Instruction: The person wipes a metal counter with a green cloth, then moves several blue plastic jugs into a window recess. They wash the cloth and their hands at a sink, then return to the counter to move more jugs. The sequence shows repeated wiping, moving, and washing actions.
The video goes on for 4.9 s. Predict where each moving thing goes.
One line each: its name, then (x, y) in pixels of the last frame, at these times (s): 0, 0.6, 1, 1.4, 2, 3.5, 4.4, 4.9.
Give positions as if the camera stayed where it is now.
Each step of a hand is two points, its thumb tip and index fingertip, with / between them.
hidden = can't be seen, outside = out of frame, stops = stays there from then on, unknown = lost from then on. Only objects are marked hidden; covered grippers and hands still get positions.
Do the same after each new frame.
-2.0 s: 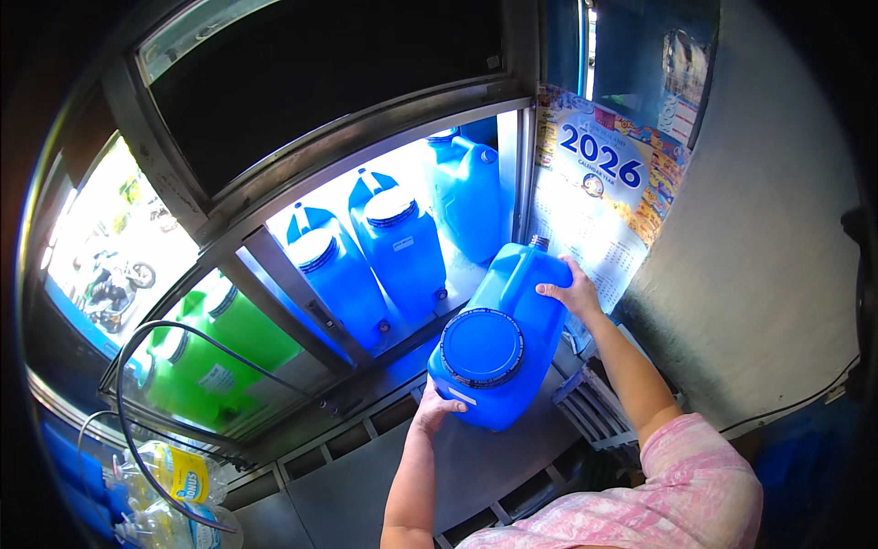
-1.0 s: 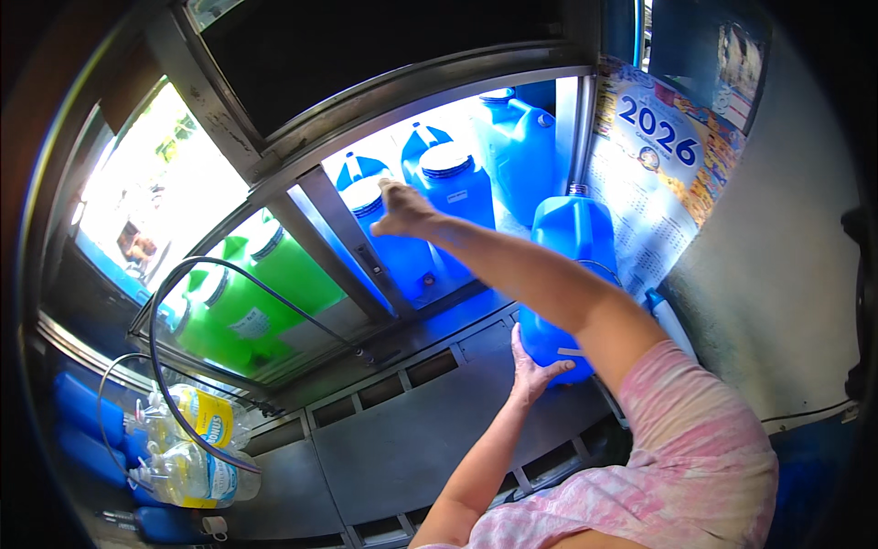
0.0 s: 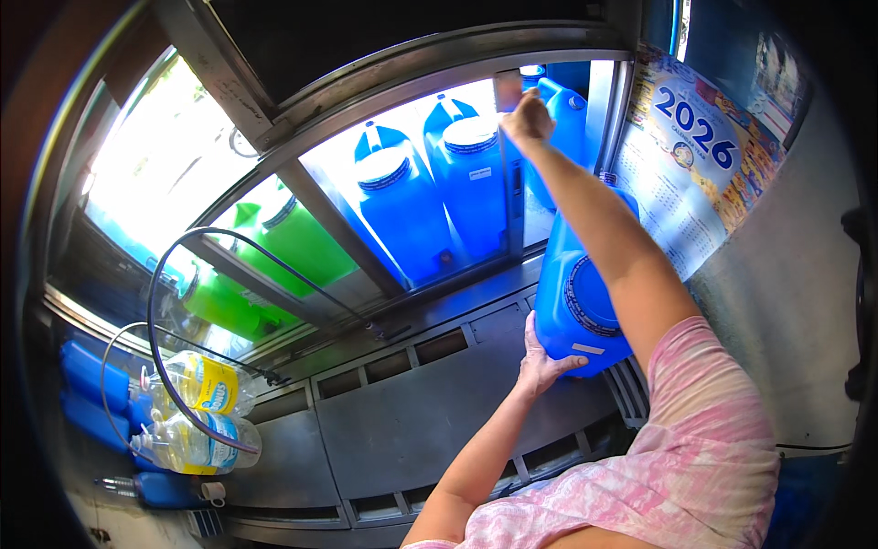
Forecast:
blue plastic jug with round lid: (583, 285) (591, 279) (592, 277) (592, 286) (588, 294) (561, 281) stops
metal-framed sliding window pane: (391, 206) (445, 177) (452, 175) (460, 162) stops
green cloth: hidden hidden hidden hidden hidden (615, 443) (735, 477) (675, 331)
white heat gun with blue tip and cord: (686, 336) (686, 336) (686, 336) (686, 336) (686, 336) (686, 336) (653, 391) (609, 448)
left hand: (584, 362)/(530, 313) (583, 364)/(531, 315) (572, 359)/(531, 312) (561, 230)/(575, 229) (567, 268)/(581, 260) (607, 387)/(600, 371) (652, 413)/(658, 388) (610, 476)/(613, 450)
right hand: (497, 114)/(528, 95) (583, 100)/(603, 99) (588, 114)/(610, 121) (645, 204)/(641, 217) (568, 374)/(618, 343) (583, 478)/(594, 459) (755, 471)/(762, 459) (640, 352)/(637, 328)

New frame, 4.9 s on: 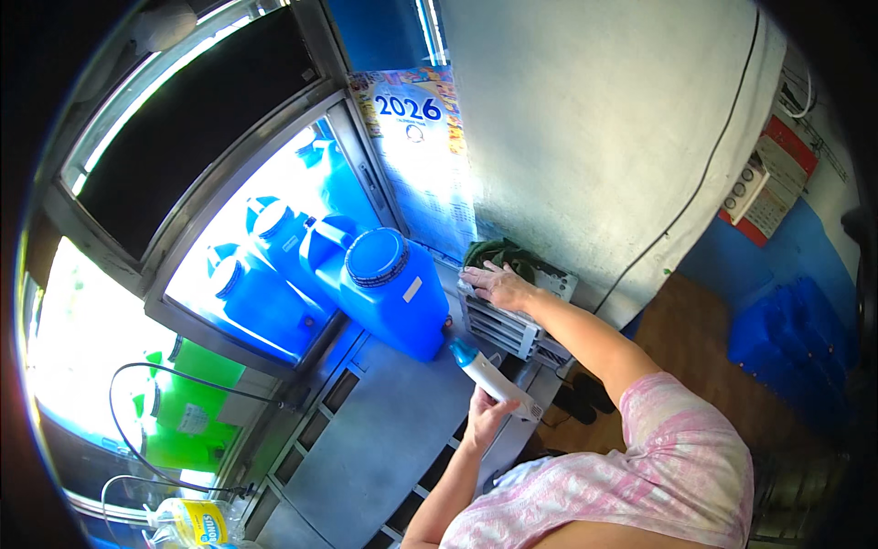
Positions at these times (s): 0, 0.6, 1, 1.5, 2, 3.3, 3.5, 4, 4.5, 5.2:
green cloth: (497, 261) (511, 279) (469, 272) (490, 260) (545, 297) (538, 405) (510, 337) (504, 354) (501, 365) (506, 400)
white heat gun with blue tip and cord: (494, 380) (490, 335) (491, 317) (483, 316) (485, 316) (525, 270) (518, 272) (530, 265) stops
left hand: (516, 402)/(504, 381) (501, 349)/(497, 323) (505, 330)/(496, 306) (497, 328)/(489, 305) (494, 322)/(489, 304) (532, 256)/(521, 275) (521, 261)/(519, 275) (542, 260)/(528, 281) (519, 270)/(512, 281) (509, 315)/(503, 319)
right hand: (476, 295)/(464, 280) (524, 318)/(519, 297) (472, 260)/(462, 255) (486, 287)/(483, 276) (565, 301)/(556, 295) (545, 398)/(535, 396) (515, 363)/(511, 353) (477, 347)/(469, 329) (504, 390)/(500, 383) (488, 420)/(483, 410)

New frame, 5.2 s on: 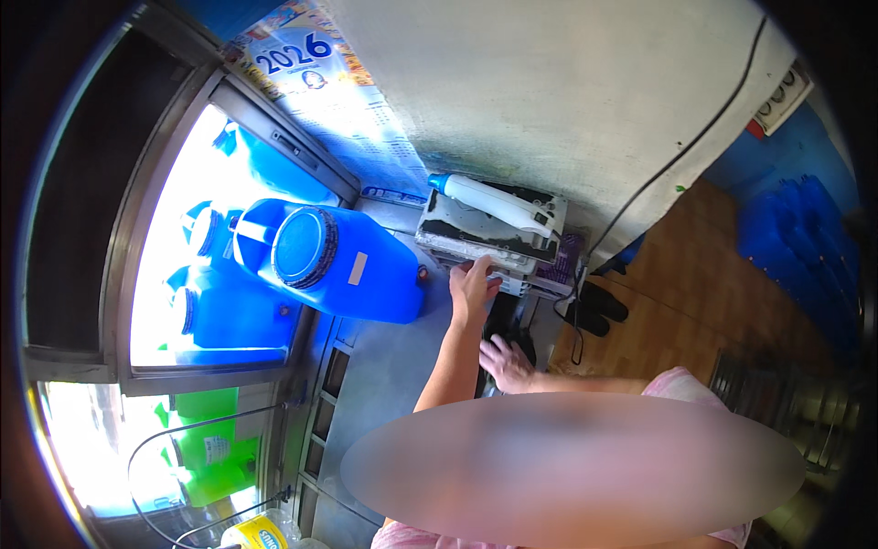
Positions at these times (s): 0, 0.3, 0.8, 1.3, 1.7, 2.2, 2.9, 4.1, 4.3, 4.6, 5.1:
green cloth: (508, 343) (517, 323) (523, 418) (599, 333) (567, 320) (537, 333) (572, 258) (541, 266) (487, 246) (441, 234) (584, 289)
white heat gun with blue tip and cord: (494, 203) (494, 203) (494, 203) (494, 203) (494, 203) (494, 203) (494, 203) (484, 268) (479, 264) (475, 265) (483, 268)
worn grey plastic drawer organizer: (490, 235) (490, 235) (490, 235) (490, 235) (490, 235) (490, 235) (488, 236) (495, 290) stops
left hand: (487, 257)/(482, 260) (493, 247)/(478, 252) (561, 278)/(542, 270) (559, 292)/(548, 291) (542, 306)/(505, 290) (532, 309)/(505, 292) (484, 276)/(495, 279) (469, 329)/(476, 328) (475, 331)/(482, 332) (479, 330)/(470, 332) (476, 319)/(490, 306)
right hand: (492, 369)/(485, 358) (535, 340)/(522, 329) (522, 408)/(518, 409) (595, 313)/(588, 290) (561, 306)/(553, 293) (525, 303)/(525, 298) (582, 271)/(572, 260) (544, 279)/(528, 277) (491, 256)/(481, 257) (452, 248)/(442, 251) (590, 289)/(589, 291)

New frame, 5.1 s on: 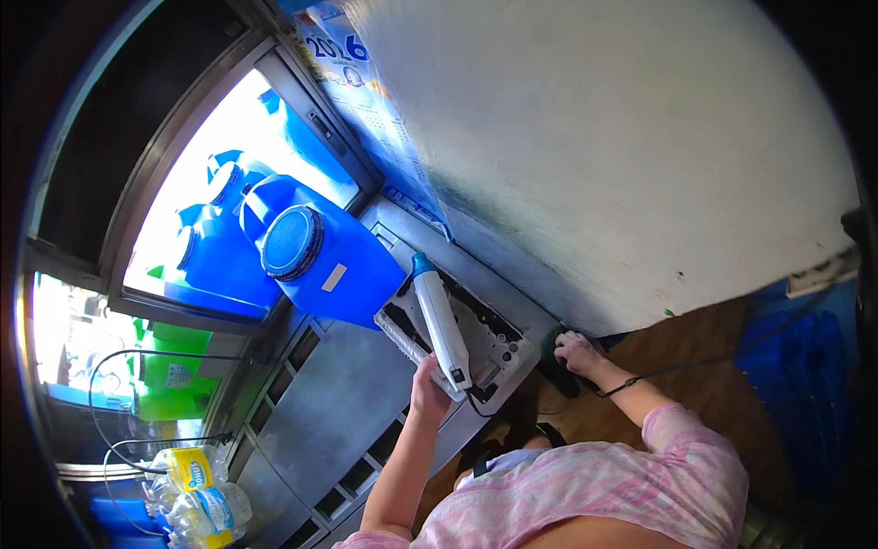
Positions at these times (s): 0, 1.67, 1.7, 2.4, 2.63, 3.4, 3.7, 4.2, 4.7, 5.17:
green cloth: (557, 357) (407, 503) (409, 512) outside outside outside outside outside outside outside
white heat gun with blue tip and cord: (440, 324) (462, 277) (462, 277) hidden hidden hidden hidden hidden hidden hidden
left hand: (433, 356)/(452, 348) (431, 521)/(423, 517) (430, 532)/(420, 528) outside outside outside outside outside outside outside
right hand: (563, 358)/(561, 360) (424, 502)/(415, 499) (420, 513)/(413, 512) outside outside outside outside outside outside outside

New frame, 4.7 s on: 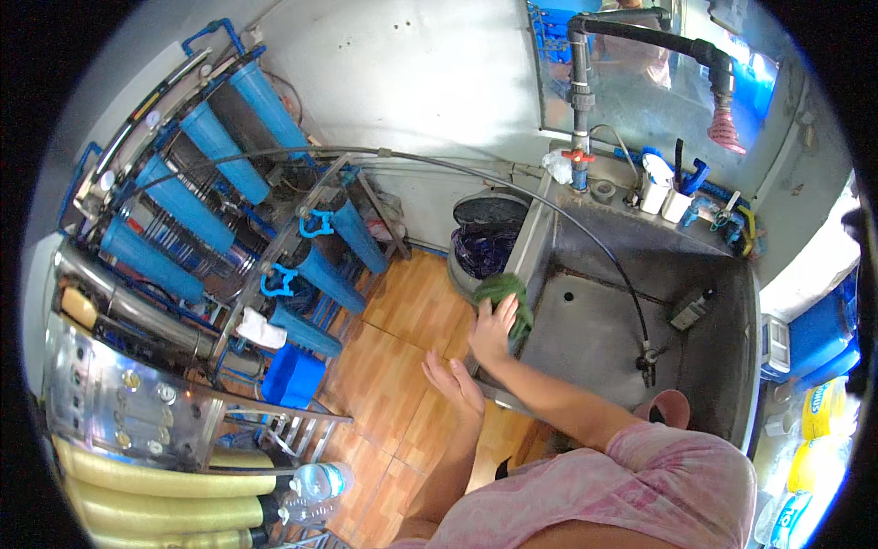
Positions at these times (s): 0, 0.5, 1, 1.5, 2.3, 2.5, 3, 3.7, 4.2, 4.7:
green cloth: (505, 302) (543, 204) (499, 321) (624, 349) (651, 254) (669, 250) (652, 251) (662, 233) (652, 263) (661, 258)
left hand: (457, 360)/(438, 350) (470, 361)/(448, 351) (480, 325)/(458, 312) (584, 241)/(577, 221) (578, 156)/(576, 160) (569, 149)/(572, 157) (574, 165)/(559, 153) (614, 191)/(598, 174) (665, 236)/(662, 232) (669, 232)/(669, 221)
right hand: (476, 322)/(486, 300) (529, 216)/(532, 199) (498, 368)/(486, 356) (626, 329)/(613, 325) (662, 226)/(661, 216) (672, 226)/(671, 211) (668, 209)/(668, 208) (667, 214)/(666, 203) (680, 199)/(683, 213) (684, 202)/(678, 198)

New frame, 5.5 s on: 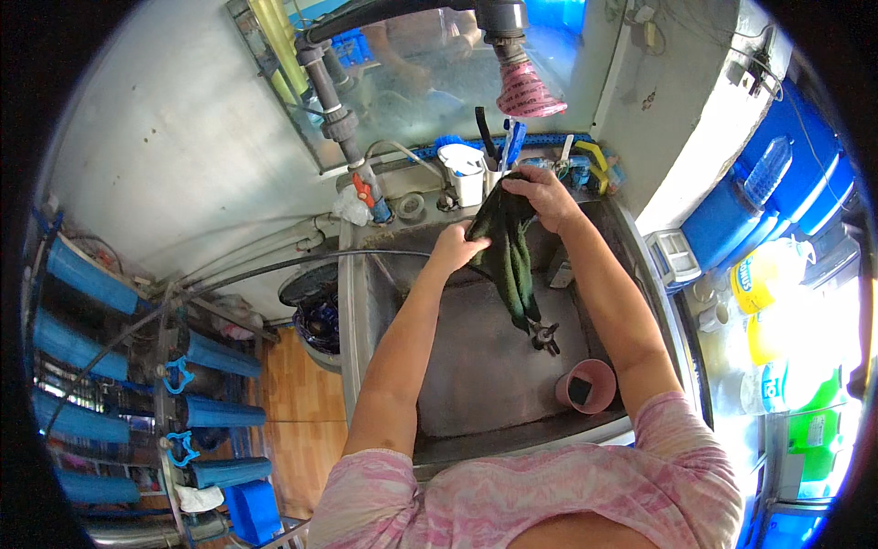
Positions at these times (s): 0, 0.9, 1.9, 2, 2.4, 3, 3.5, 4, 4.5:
green cloth: (508, 250) (508, 227) (488, 231) (490, 224) (490, 236) (488, 212) (486, 231) (483, 212) (482, 231)
left hand: (492, 233)/(486, 221) (489, 206)/(506, 210) (489, 222)/(507, 215) (488, 221)/(506, 215) (477, 232)/(495, 231) (481, 208)/(495, 205) (466, 211)/(483, 206) (479, 214)/(493, 207) (465, 215)/(489, 207)
right hand: (502, 192)/(496, 183) (493, 207)/(504, 209) (478, 232)/(489, 222) (482, 223)/(490, 215) (473, 209)/(485, 202) (476, 209)/(490, 209) (483, 204)/(491, 208) (475, 211)/(484, 208) (475, 217)/(484, 213)

